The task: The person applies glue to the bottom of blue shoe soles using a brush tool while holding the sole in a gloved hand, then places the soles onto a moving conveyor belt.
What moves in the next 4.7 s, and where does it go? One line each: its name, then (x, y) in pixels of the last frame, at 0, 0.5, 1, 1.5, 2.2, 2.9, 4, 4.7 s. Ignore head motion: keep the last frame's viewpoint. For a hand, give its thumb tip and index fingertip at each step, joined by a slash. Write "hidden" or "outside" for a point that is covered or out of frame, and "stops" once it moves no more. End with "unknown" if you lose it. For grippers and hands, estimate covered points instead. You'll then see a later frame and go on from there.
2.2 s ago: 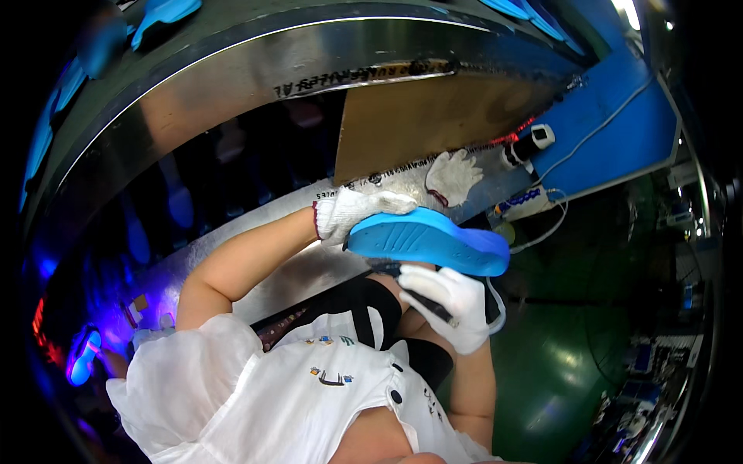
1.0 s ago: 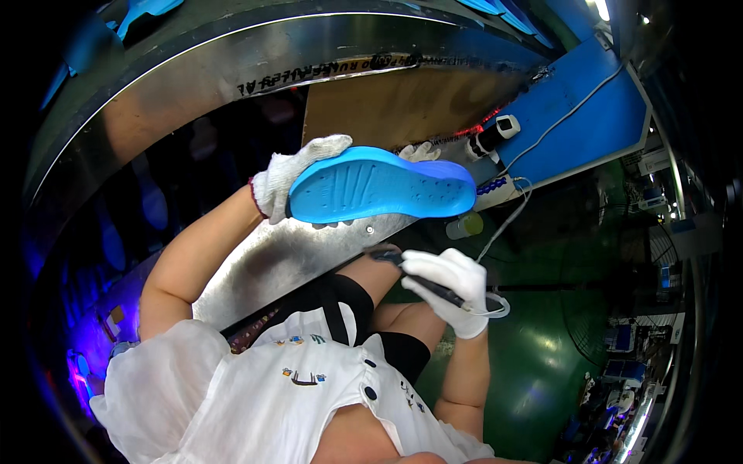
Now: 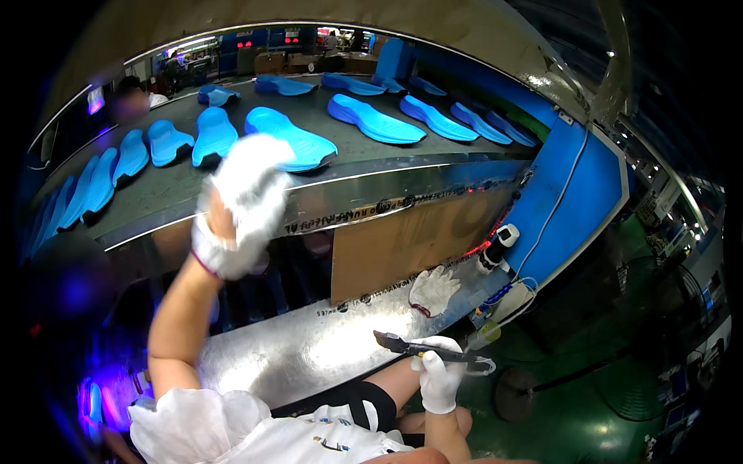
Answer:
black glue brush with tube: (427, 350) (430, 350) (441, 349) (404, 344) (398, 344) (357, 391) (377, 395) (401, 389)
blue shoe sole: (214, 133) (243, 208) (349, 342) (363, 333) (379, 327) (374, 315) (396, 350) (387, 332)
left hand: (281, 188)/(288, 168) (273, 313)/(271, 309) (323, 342)/(336, 340) (342, 335)/(381, 348) (339, 334)/(379, 346) (331, 311)/(388, 329) (370, 310)/(378, 323) (368, 296)/(387, 312)
right hand: (423, 353)/(425, 343) (419, 349)/(423, 338) (432, 346)/(433, 337) (396, 346)/(400, 341) (380, 352)/(382, 344) (361, 380)/(363, 371) (373, 391)/(370, 377) (406, 393)/(395, 376)

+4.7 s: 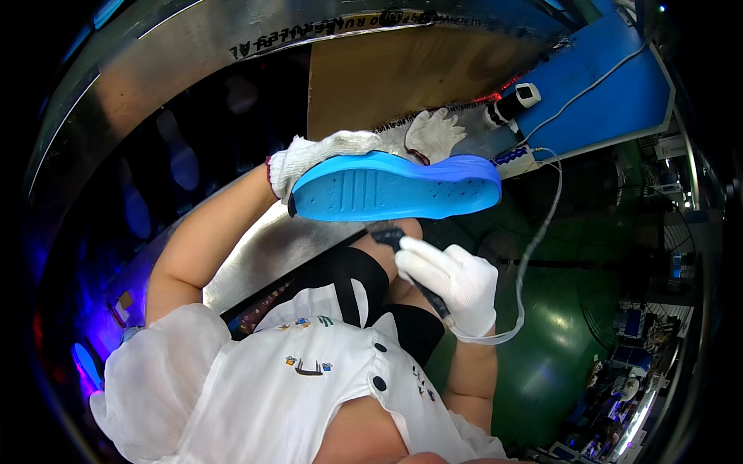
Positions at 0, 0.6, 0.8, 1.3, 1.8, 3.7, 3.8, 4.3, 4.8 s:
black glue brush with tube: (416, 273) (394, 261) (464, 270) (408, 248) (438, 229) (406, 227) (380, 227) (407, 235) (364, 279)
blue shoe sole: (395, 189) (384, 163) (259, 40) hidden hidden hidden hidden hidden hidden
blue shoe sole: hidden hidden hidden hidden (283, 121) (376, 181) (378, 185) (379, 179) (394, 197)
left hand: (380, 141)/(399, 163) (323, 151)/(374, 156) (174, 45)/(316, 40) outside (301, 249)/(297, 236) (329, 175)/(379, 184) (324, 176)/(377, 186) (356, 190)/(393, 192) (353, 146)/(397, 183)
right hand: (420, 276)/(411, 256) (382, 254)/(390, 239) (444, 281)/(461, 260) (392, 252)/(402, 236) (429, 228)/(436, 215) (385, 221)/(395, 207) (373, 226)/(381, 212) (381, 239)/(388, 227) (362, 275)/(362, 259)

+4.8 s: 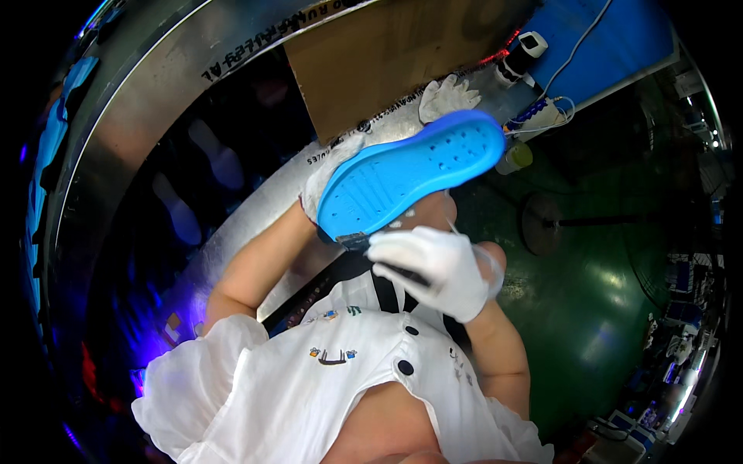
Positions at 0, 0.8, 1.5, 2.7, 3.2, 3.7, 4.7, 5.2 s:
black glue brush with tube: (389, 264) (407, 266) (445, 258) (468, 226) (440, 225) (465, 206) (425, 171) (415, 204)
blue shoe sole: (409, 174) (400, 172) (384, 147) outside stops
blue shoe sole: hidden hidden hidden (86, 56) (89, 50) (193, 135) (395, 150) (398, 129)
left hand: (355, 132)/(411, 159) (390, 122)/(409, 130) (337, 84)/(389, 137) outside (97, 74)/(90, 77) (289, 261)/(279, 241) (348, 154)/(399, 160) (339, 134)/(405, 135)
right hand: (387, 260)/(382, 244) (409, 256)/(396, 239) (435, 250)/(430, 231) (450, 229)/(459, 210) (414, 229)/(422, 206) (454, 203)/(459, 189) (404, 178)/(409, 167) (396, 203)/(404, 185)

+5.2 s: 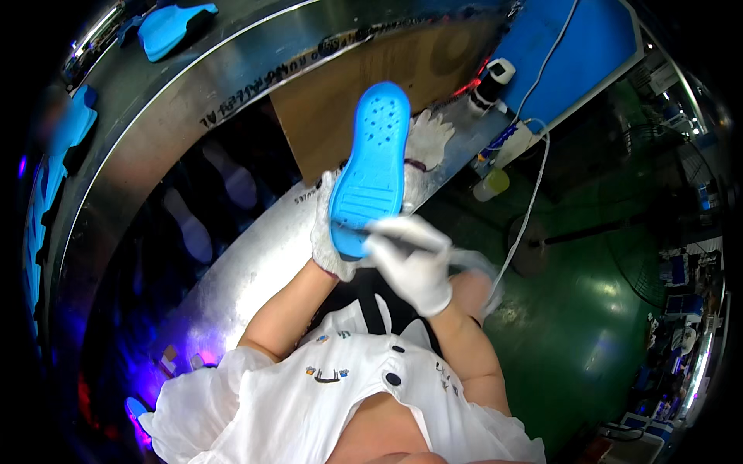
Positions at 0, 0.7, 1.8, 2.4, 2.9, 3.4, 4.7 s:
black glue brush with tube: (389, 238) (386, 252) (395, 279) (417, 278) (424, 220) (451, 254) (442, 217)
blue shoe sole: (370, 169) (387, 179) (391, 208) (374, 197) (389, 190) (135, 50) (216, 1)
left hand: (318, 177)/(378, 174) (326, 163)/(389, 169) (366, 180)/(393, 173) (327, 158)/(356, 157) (317, 179)/(390, 180) (104, 93)/(130, 34) (287, 206)/(325, 206)
right hand: (372, 238)/(378, 220) (377, 259)/(378, 244) (391, 282)/(384, 267) (426, 267)/(412, 252) (411, 204)/(413, 191) (446, 272)/(458, 237) (444, 215)/(443, 208)

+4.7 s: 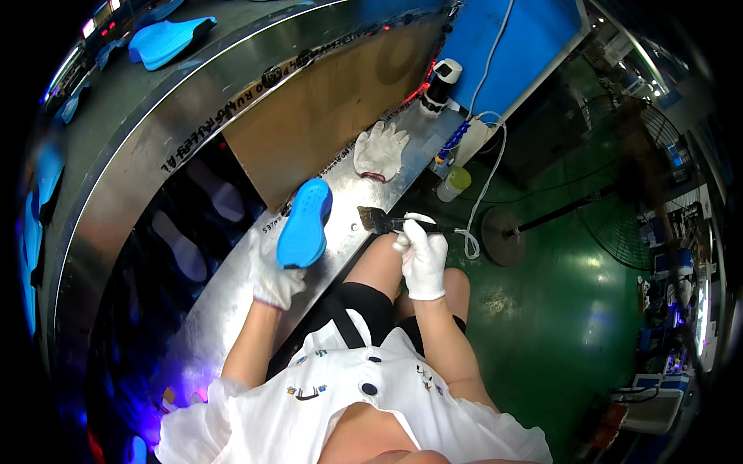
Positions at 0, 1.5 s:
black glue brush with tube: (406, 225) (380, 238)
blue shoe sole: (304, 224) (338, 206)
left hand: (258, 235)/(294, 230) (297, 235)/(351, 222)
right hand: (408, 222)/(406, 215) (349, 258)/(353, 243)

